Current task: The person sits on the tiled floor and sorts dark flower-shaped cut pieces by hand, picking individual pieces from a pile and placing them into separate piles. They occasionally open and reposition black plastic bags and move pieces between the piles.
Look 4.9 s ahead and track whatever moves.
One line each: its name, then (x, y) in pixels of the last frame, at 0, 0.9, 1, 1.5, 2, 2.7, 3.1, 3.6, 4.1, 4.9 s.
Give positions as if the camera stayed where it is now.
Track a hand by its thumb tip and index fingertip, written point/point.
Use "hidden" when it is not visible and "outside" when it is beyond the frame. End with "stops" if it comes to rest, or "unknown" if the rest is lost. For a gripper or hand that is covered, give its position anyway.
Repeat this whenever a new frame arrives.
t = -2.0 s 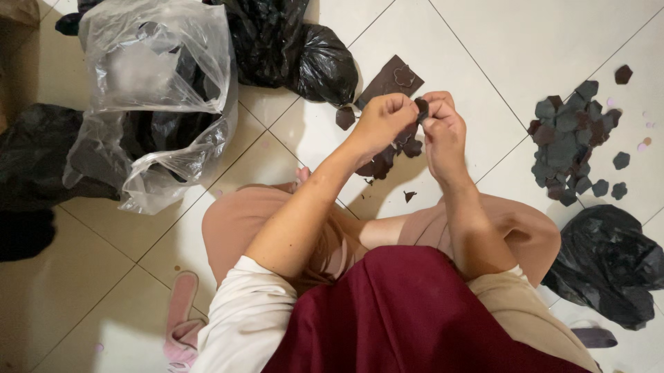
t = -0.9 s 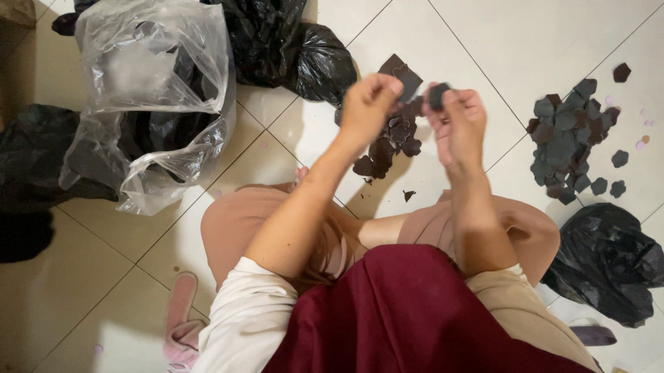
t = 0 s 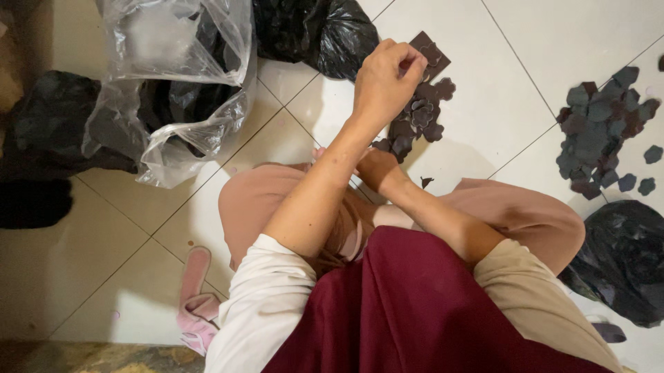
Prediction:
dark flower-shaped piece: hidden hidden hidden hidden hidden hidden (442, 63) (450, 60) (457, 87) (477, 119)
left hand: (423, 60)/(418, 64) (431, 64)/(422, 72) (429, 54)/(418, 65) (427, 55)/(423, 63) (437, 65)/(433, 65) (432, 81)/(427, 76) (438, 66)/(433, 61) (443, 64)/(440, 53) (452, 86)/(444, 85) (462, 117)/(463, 118)
right hand: (352, 164)/(355, 164) (419, 111)/(423, 94) (397, 125)/(400, 109) (429, 116)/(424, 107) (300, 112)/(293, 93) (570, 97)/(591, 90) (435, 125)/(431, 113) (299, 139)/(291, 137) (440, 124)/(438, 109) (472, 119)/(475, 111)

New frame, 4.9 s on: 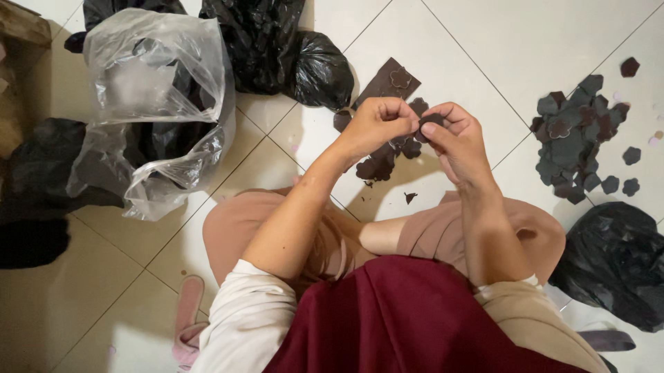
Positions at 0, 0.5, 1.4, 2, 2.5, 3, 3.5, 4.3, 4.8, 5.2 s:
dark flower-shaped piece: (431, 124) (423, 113) (422, 109) (427, 112) (436, 121) hidden hidden hidden hidden hidden
dark flower-shaped piece: hidden hidden hidden hidden hidden (400, 125) (404, 114) (410, 109) (413, 107) (414, 105)
left hand: (413, 123)/(416, 125) (412, 118)/(409, 116) (417, 131)/(411, 124) (411, 114)/(408, 115) (401, 115)/(397, 116) (379, 119)/(379, 119) (394, 121)/(387, 119) (404, 117)/(402, 122) (406, 117)/(398, 111) (408, 113)/(403, 111)
right hand: (426, 126)/(428, 117) (422, 121)/(433, 115) (427, 129)/(432, 127) (434, 111)/(440, 115) (438, 116)/(445, 112) (400, 142)/(409, 126) (403, 120)/(400, 116) (413, 116)/(423, 107) (417, 114)/(421, 113) (419, 117)/(420, 115)

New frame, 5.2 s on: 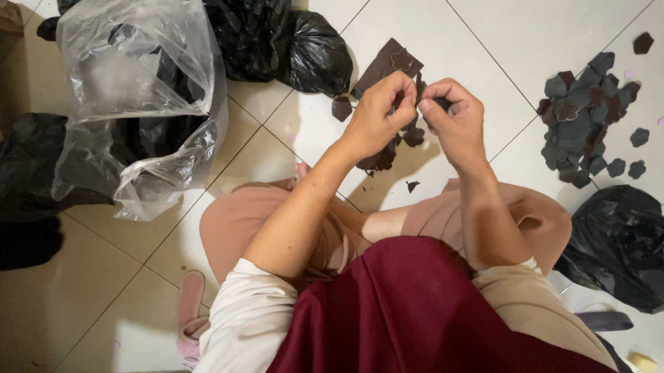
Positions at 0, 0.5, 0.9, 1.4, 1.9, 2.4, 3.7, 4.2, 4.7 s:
dark brown rectangular sheet: (389, 63) (389, 63) (389, 63) (389, 63) (389, 63) (389, 63) (389, 63) (397, 74) (404, 75)
dark flower-shaped piece: (419, 91) (422, 92) (428, 94) (430, 89) (426, 99) (459, 85) hidden hidden hidden
dark flower-shaped piece: hidden hidden hidden hidden (417, 96) (404, 76) hidden hidden hidden
left hand: (412, 100)/(407, 98) (415, 105)/(408, 99) (412, 102)/(408, 102) (416, 101)/(411, 96) (409, 91)/(414, 97) (387, 74)/(394, 77) (371, 73)/(373, 64) (371, 69)/(372, 60) (367, 67)/(368, 56)
right hand: (424, 103)/(425, 102) (422, 105)/(427, 101) (433, 106)/(429, 104) (426, 102)/(432, 103) (442, 103)/(434, 102) (462, 86)/(469, 86) (396, 116)/(398, 100) (394, 107)/(393, 89) (347, 118)/(349, 98)

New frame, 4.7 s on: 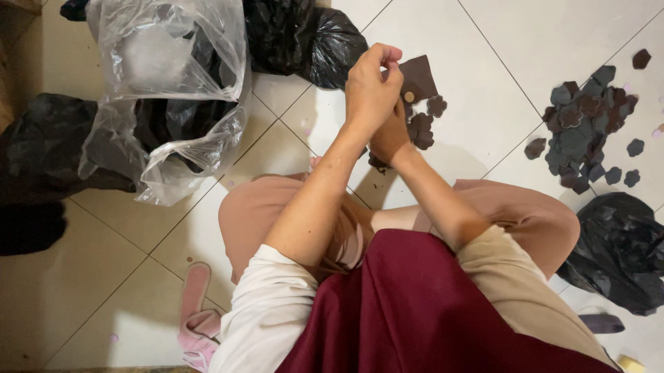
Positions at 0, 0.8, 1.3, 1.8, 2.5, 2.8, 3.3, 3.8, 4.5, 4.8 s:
small knotted black plastic bag: (335, 49) (335, 49) (335, 49) (335, 49) outside (365, 19) (405, 60) (432, 83) (426, 49) (397, 19)
left hand: (394, 65)/(395, 54) (393, 63)/(395, 51) (394, 74)/(395, 59) (399, 67)/(399, 49) (264, 8)/outside (342, 12)/outside (399, 46)/outside (421, 78)/(420, 65) (419, 52)/(410, 46) (397, 30)/(388, 20)
right hand: (365, 115)/(368, 96) (384, 149)/(385, 126) (413, 145)/(415, 116) (399, 162)/(410, 122) (384, 8)/outside (389, 41)/outside (421, 61)/(428, 54) (449, 103)/(446, 98) (425, 67)/(439, 57) (423, 49)/(421, 45)

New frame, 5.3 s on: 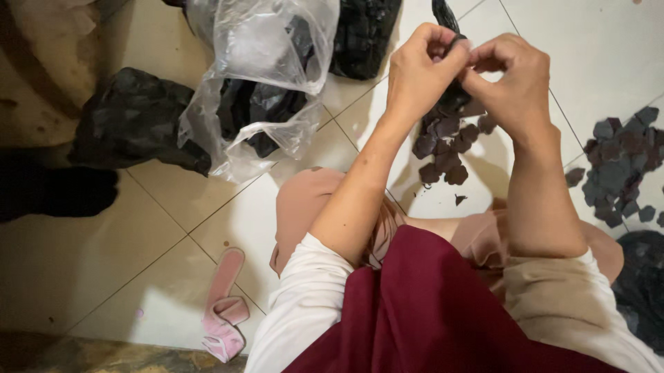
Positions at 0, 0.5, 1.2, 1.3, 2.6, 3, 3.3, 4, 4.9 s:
small knotted black plastic bag: (452, 83) (459, 90) (460, 96) (460, 94) (483, 106) (479, 97) (489, 95) (494, 89) (483, 94)
left hand: (463, 47)/(450, 43) (451, 50)/(445, 42) (465, 67)/(459, 61) (461, 58)/(453, 54) (467, 68)/(479, 42) (472, 63)/(468, 47) (501, 94)/(488, 97) (498, 103)/(496, 89) (479, 65)/(480, 75)
right hand: (473, 72)/(476, 64) (470, 72)/(478, 68) (473, 94)/(485, 97) (477, 78)/(487, 86) (501, 96)/(507, 99) (488, 99)/(503, 103) (518, 56)/(524, 60) (520, 59)/(527, 52) (512, 43)/(522, 26)

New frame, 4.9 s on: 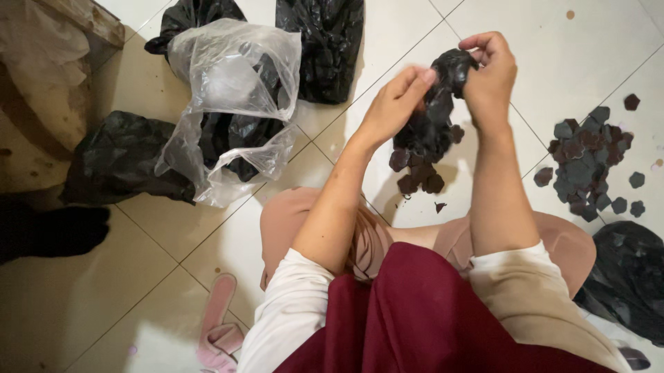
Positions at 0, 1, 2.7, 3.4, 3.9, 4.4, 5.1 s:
small knotted black plastic bag: (436, 106) (420, 96) hidden hidden hidden (514, 53) (388, 80)
left hand: (426, 81)/(430, 89) (415, 86)/(416, 79) (369, 62)/(356, 54) (372, 60)/(358, 53) (363, 59)/(347, 51) (359, 58)/(341, 42) (361, 49)/(358, 33)
right hand: (456, 60)/(462, 46) (460, 73)/(469, 62) unknown

